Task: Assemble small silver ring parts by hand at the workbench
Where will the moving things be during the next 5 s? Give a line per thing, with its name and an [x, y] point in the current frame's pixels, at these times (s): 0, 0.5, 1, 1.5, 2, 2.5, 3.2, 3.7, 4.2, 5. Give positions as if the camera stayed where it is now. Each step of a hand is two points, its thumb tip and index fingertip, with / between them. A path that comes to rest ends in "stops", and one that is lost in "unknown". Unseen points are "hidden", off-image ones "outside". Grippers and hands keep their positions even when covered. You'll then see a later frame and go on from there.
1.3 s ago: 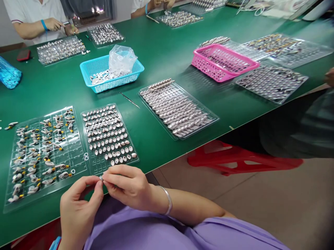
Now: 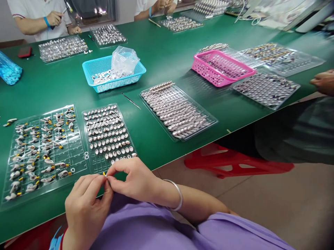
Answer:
small white jointed bird figurine with yellow beak and ring segments: [105, 176] [103, 178] [103, 180] [108, 186] [109, 182] [108, 185] [111, 187] stops
left hand: [105, 181]/[107, 183] [102, 182]/[105, 183] [99, 183]/[102, 185] [102, 182]/[101, 186] [99, 179]/[98, 178] [107, 188]/[108, 183] [110, 189]/[111, 185] [110, 190]/[111, 187] stops
right hand: [109, 180]/[107, 183] [107, 180]/[104, 182] [106, 182]/[105, 182] [106, 180]/[108, 178] [107, 179]/[108, 173] [110, 184]/[116, 177] [119, 187]/[120, 194] [119, 191]/[119, 197] [120, 190]/[120, 197] [120, 193]/[117, 201]

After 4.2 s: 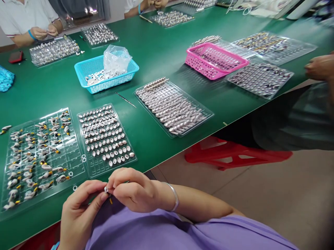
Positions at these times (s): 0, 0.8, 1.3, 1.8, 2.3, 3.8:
right hand: [116, 193]/[116, 200] [117, 196]/[114, 204] [117, 195]/[114, 203] [118, 195]/[116, 204] [120, 195]/[117, 205] [117, 201]/[115, 209]

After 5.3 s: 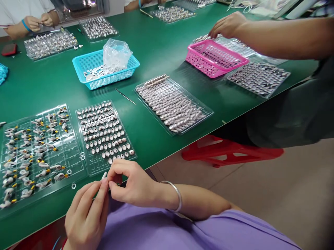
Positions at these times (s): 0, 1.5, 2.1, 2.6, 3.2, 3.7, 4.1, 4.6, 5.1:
small white jointed bird figurine with yellow beak and ring segments: [105, 178] [106, 187] [107, 190] [109, 192] stops
right hand: [110, 185]/[112, 188] [110, 186]/[114, 189] [113, 187]/[112, 188] [113, 190]/[111, 195] [114, 191]/[111, 195] [114, 192]/[111, 198] stops

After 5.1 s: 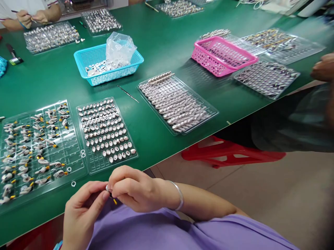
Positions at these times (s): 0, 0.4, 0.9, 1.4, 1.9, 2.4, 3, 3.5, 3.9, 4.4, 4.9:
small white jointed bird figurine with yellow beak and ring segments: [110, 192] [110, 193] [110, 193] [110, 193] [111, 193] [110, 193] [105, 189] [105, 188] [107, 183] [114, 184] [118, 181]
left hand: [109, 193]/[109, 189] [109, 193]/[109, 189] [108, 192]/[108, 189] [109, 193]/[109, 190] [109, 193]/[111, 190] [108, 192]/[108, 189] [99, 186]/[99, 183] [96, 187]/[98, 181] [99, 185]/[98, 182] [106, 183]/[105, 187] [111, 182]/[111, 187]
right hand: [116, 191]/[114, 199] [115, 191]/[114, 197] [115, 192]/[114, 197] [115, 192]/[113, 197] [117, 191]/[114, 199] [118, 190]/[113, 198] [125, 185]/[123, 188] [112, 190]/[103, 183] [108, 191]/[106, 183] [112, 194]/[112, 182] [120, 182]/[119, 185]

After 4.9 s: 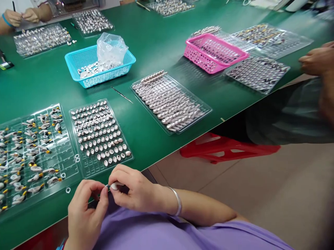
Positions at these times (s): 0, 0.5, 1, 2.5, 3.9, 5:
small white jointed bird figurine with yellow beak and ring segments: [112, 187] [126, 170] [124, 170] [114, 179] [103, 186] [104, 188]
left hand: [105, 188]/[105, 193] [103, 170]/[106, 164] [102, 169]/[101, 165] [106, 186]/[104, 181] [95, 189]/[99, 184] [104, 188]/[100, 192]
right hand: [114, 188]/[113, 192] [124, 174]/[126, 176] [120, 173]/[123, 174] [113, 185]/[114, 184] [107, 193]/[100, 188] [106, 200]/[106, 185]

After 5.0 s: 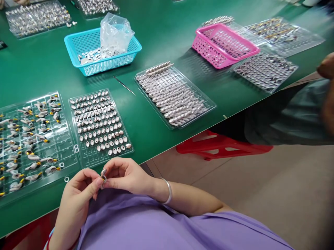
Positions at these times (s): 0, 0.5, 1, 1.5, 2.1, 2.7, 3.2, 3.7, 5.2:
small white jointed bird figurine with yellow beak and ring segments: [103, 178] [104, 180] [105, 182] [107, 182] [104, 181] [104, 180] [104, 182] [104, 183] [105, 189]
left hand: [103, 178]/[98, 181] [103, 178]/[97, 179] [104, 185]/[103, 185] [105, 190]/[105, 181] [103, 187]/[103, 180] [103, 186]/[104, 180] [103, 184]/[103, 180] [102, 183]/[106, 197] [104, 190]/[106, 210]
right hand: [104, 190]/[104, 175] [105, 189]/[103, 180] [103, 196]/[99, 186] [109, 189]/[100, 182] [111, 183]/[102, 178] [112, 180]/[103, 178] [111, 183]/[104, 182] [109, 186]/[104, 185] [112, 190]/[104, 194]

